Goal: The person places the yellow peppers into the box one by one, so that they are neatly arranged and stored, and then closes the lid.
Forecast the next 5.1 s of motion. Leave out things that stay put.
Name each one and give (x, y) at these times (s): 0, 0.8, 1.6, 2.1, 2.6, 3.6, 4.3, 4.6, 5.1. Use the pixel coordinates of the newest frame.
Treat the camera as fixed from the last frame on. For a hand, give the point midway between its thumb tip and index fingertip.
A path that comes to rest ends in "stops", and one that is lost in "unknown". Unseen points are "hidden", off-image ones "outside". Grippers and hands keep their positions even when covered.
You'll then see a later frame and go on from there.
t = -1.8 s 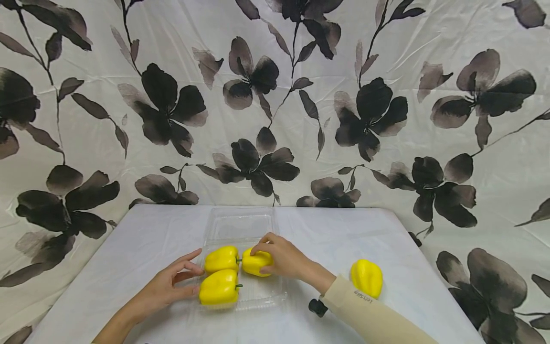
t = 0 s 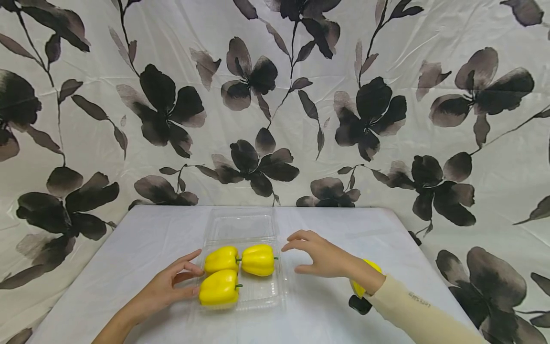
yellow bell pepper: (366, 277) (366, 277) (367, 279) (365, 279) (364, 279) (364, 279) (361, 277) (355, 275) (334, 269)
right hand: (281, 259) (344, 265) (364, 279) (362, 281) (356, 281) (357, 285) (353, 282) (348, 278) (326, 271)

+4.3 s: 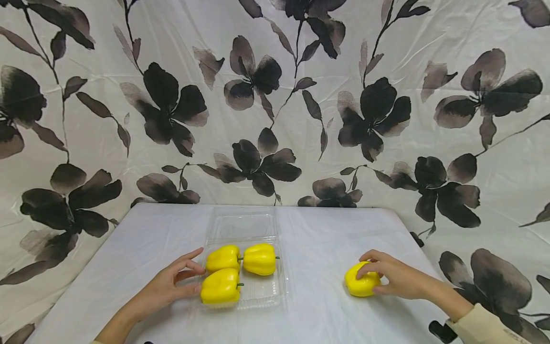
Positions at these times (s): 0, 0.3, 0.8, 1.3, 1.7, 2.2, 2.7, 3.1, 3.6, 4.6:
yellow bell pepper: (363, 279) (357, 276) (336, 270) (308, 258) (286, 261) (270, 271) (264, 279) (262, 283) stops
right hand: (355, 283) (350, 280) (327, 272) (300, 260) (278, 263) (263, 271) (256, 278) (253, 282) (253, 284) (253, 287)

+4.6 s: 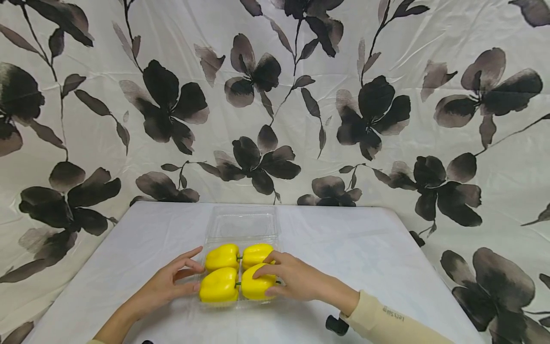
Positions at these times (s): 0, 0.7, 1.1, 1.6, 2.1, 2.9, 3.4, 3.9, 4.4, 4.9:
right hand: (253, 285) (253, 282) (253, 283) (253, 286) (253, 285) (253, 285) (254, 284) (255, 281) (257, 264) (265, 230)

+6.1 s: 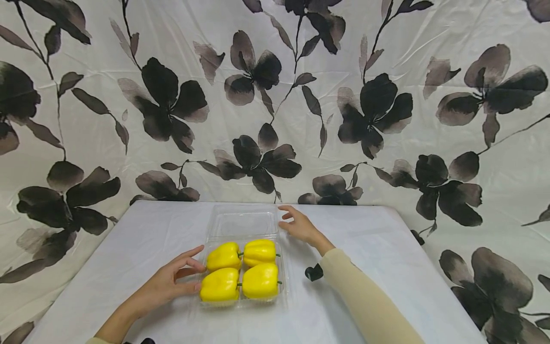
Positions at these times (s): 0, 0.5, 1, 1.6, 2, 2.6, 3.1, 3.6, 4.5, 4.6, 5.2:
right hand: (271, 214) (271, 215) (270, 213) (270, 209) (270, 205) (274, 200) (275, 204) (275, 212) (278, 227) (279, 230) (280, 242)

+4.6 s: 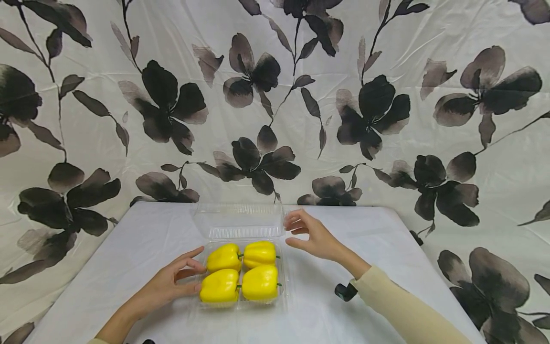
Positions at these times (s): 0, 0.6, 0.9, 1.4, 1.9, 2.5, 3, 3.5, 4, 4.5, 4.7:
left hand: (198, 275) (198, 275) (198, 276) (198, 273) (197, 276) (198, 274) (194, 268) (191, 259) (193, 263) (192, 267) (192, 270)
right hand: (278, 230) (279, 242) (280, 249) (282, 257) (283, 262) (280, 266) (279, 266) (276, 264) (276, 263) (276, 267) (275, 269)

